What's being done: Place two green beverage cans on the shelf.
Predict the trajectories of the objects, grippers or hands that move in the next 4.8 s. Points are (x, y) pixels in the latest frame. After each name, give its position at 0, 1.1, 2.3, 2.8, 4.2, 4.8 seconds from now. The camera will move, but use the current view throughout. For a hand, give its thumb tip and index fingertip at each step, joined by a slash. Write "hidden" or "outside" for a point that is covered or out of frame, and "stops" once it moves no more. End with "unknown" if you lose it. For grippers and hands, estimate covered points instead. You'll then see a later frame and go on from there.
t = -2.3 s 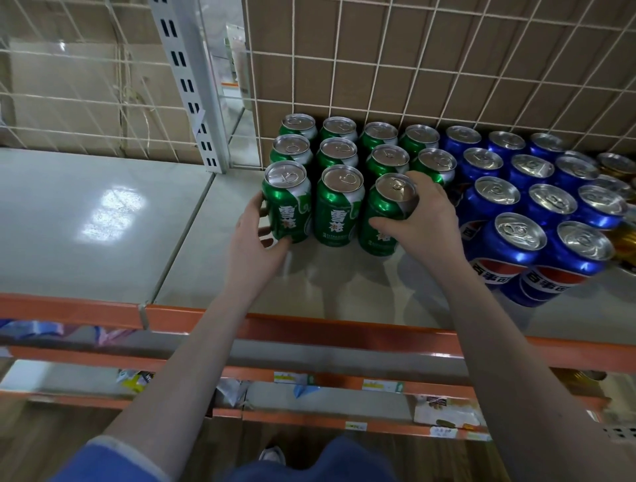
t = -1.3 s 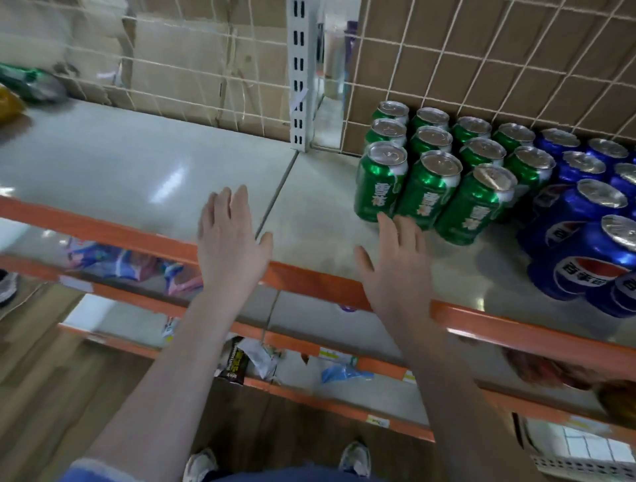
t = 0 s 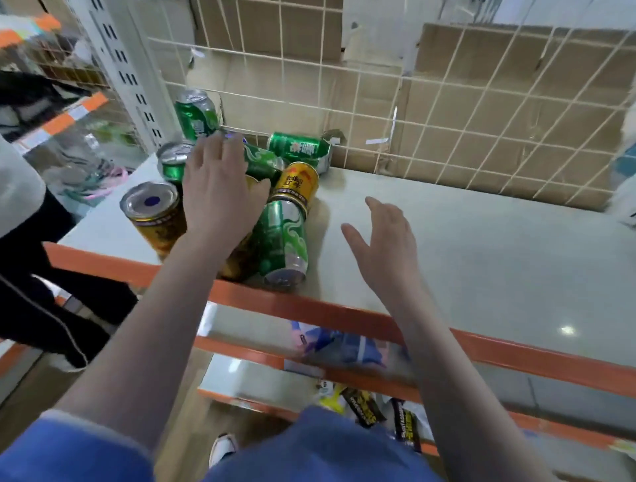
green beverage can: (177, 167) hidden (192, 159) (229, 143) outside outside
green beverage can: (283, 241) (318, 239) (321, 219) (355, 222) outside outside
left hand: (262, 176)/(232, 134) (232, 184)/(224, 146) (218, 161)/(204, 103) (256, 145)/(254, 78) outside outside
right hand: (348, 221)/(371, 194) (305, 243)/(338, 214) (296, 198)/(343, 171) (334, 195)/(385, 173) outside outside

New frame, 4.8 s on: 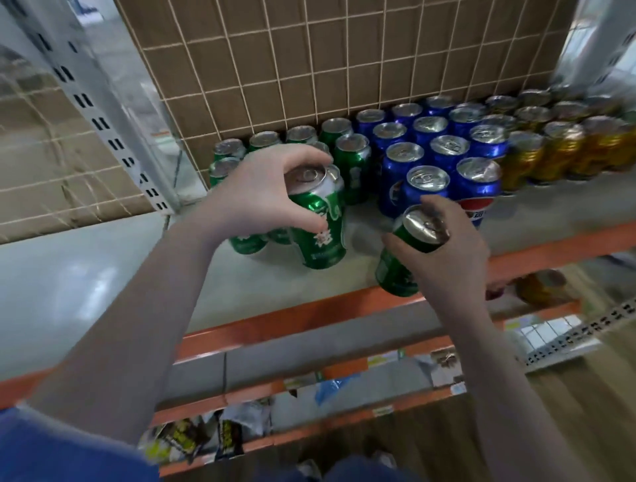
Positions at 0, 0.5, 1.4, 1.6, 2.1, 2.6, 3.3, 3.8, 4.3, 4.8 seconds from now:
green beverage can: (317, 216) (366, 152) (365, 197) (364, 196) (358, 190) stops
green beverage can: (410, 250) (415, 255) (413, 254) (413, 254) (360, 250) (241, 265) (231, 258) (232, 249) stops
left hand: (328, 224)/(340, 157) (377, 158)/(397, 104) (377, 203)/(381, 155) (376, 201)/(380, 153) (241, 192)/(224, 161) (163, 289)/(148, 266) (171, 288)/(165, 269) (170, 291)/(164, 270) (52, 331)/(25, 306) outside
right hand: (382, 233)/(419, 196) (392, 238)/(421, 202) (385, 240)/(421, 201) (385, 239)/(420, 201) (326, 238)/(357, 197) (196, 264)/(223, 225) (189, 246)/(224, 227) (191, 238)/(223, 210) (117, 308)/(130, 279) outside

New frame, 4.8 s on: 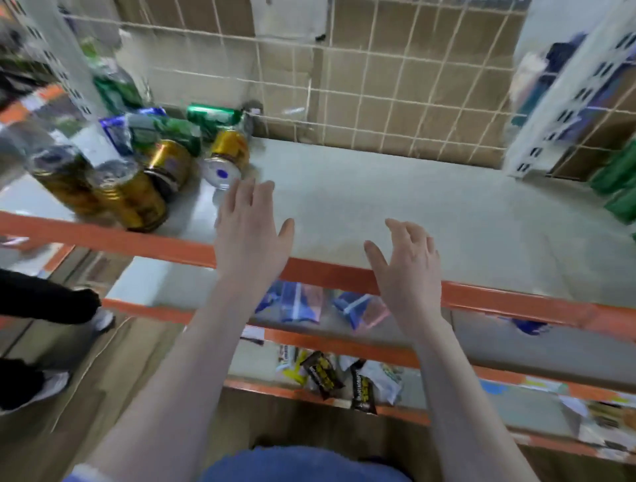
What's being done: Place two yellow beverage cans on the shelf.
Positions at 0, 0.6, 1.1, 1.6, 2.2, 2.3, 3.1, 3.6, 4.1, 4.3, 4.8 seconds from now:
gold beverage can: (129, 196) (129, 196) (155, 201) (181, 205) (203, 207) (203, 208) (347, 217) (569, 276) outside outside outside
gold beverage can: (226, 157) (226, 157) (229, 160) (259, 182) (281, 190) (287, 187) (479, 244) outside outside outside outside
left hand: (285, 220)/(265, 188) (192, 179)/(171, 144) (168, 200)/(149, 156) (176, 206)/(154, 163) (206, 209)/(190, 163) (208, 209)/(190, 160) (368, 231)/(361, 175) (632, 297)/(628, 235) outside outside outside
right hand: (371, 239)/(390, 217) (272, 182)/(292, 167) (200, 149)/(243, 148) (240, 177)/(269, 163) (253, 181)/(282, 156) (263, 180)/(294, 148) (463, 242)/(512, 199) outside outside outside outside

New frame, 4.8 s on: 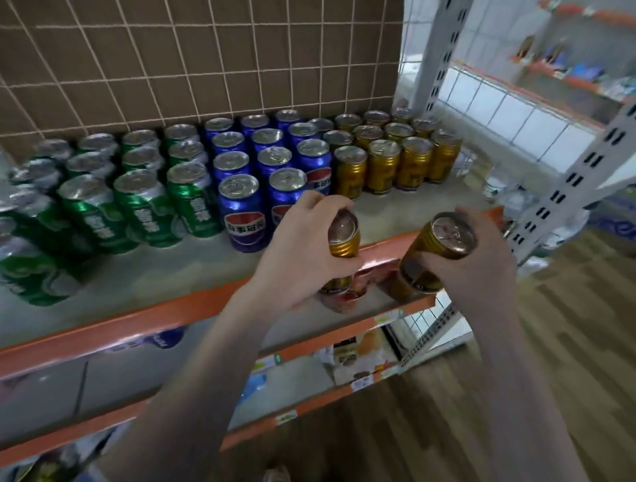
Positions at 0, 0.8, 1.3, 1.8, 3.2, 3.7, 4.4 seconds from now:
gold beverage can: (340, 248) (378, 189) (382, 194) (378, 190) (379, 186) (374, 189) (367, 192)
gold beverage can: (437, 252) (459, 188) (445, 184) (428, 188) (421, 185) (426, 183) (404, 182)
left hand: (366, 260)/(355, 200) (405, 194)/(389, 159) (385, 196)/(392, 167) (380, 190)/(385, 158) (374, 194)/(376, 164) (382, 193)/(381, 155) (377, 195)/(369, 158)
right hand: (414, 254)/(452, 203) (442, 191)/(463, 153) (434, 189)/(444, 149) (415, 195)/(424, 153) (416, 182)/(404, 169) (416, 180)/(435, 159) (403, 180)/(405, 164)

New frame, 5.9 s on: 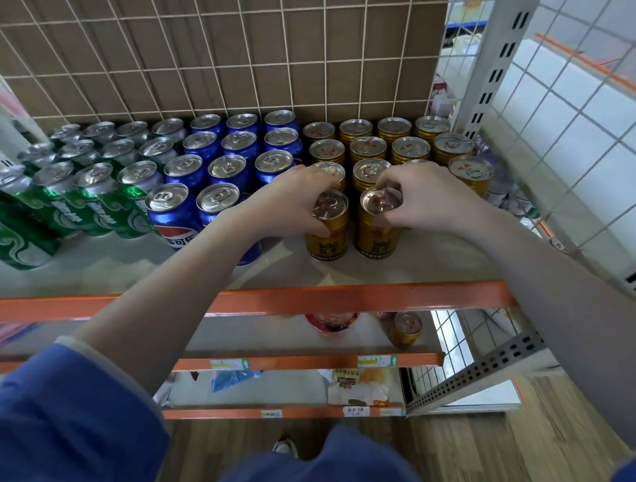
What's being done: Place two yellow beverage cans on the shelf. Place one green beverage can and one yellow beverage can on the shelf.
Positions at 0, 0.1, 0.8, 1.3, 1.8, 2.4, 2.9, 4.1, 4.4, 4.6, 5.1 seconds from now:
left hand: (333, 231)/(341, 181) (335, 231)/(341, 186) (347, 229)/(351, 188) (340, 227)/(343, 176) (245, 239)/(224, 194) outside outside outside outside outside outside
right hand: (373, 213)/(372, 180) (378, 214)/(375, 181) (378, 222)/(381, 185) (379, 221)/(383, 186) (346, 214)/(363, 179) outside/(23, 295) outside outside outside outside outside

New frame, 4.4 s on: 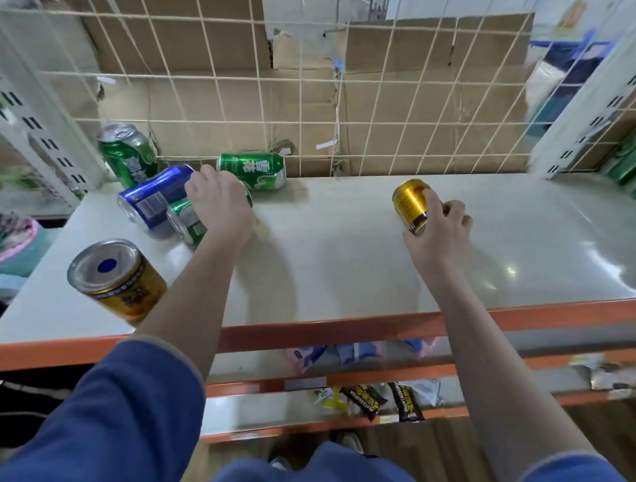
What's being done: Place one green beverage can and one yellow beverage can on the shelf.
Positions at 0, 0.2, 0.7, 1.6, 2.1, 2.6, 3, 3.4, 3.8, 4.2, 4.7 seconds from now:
gold beverage can: (414, 206) (414, 206) (451, 227) (586, 264) outside outside outside outside outside outside outside
green beverage can: (202, 214) (234, 213) (350, 212) (476, 216) outside outside outside outside outside outside outside
left hand: (227, 202)/(221, 188) (254, 210)/(249, 189) (367, 214)/(341, 176) (491, 231)/(463, 180) outside outside outside outside outside outside outside
right hand: (411, 231)/(430, 192) (410, 232)/(430, 193) (445, 221)/(474, 188) (567, 245)/(608, 216) outside outside outside outside outside outside outside

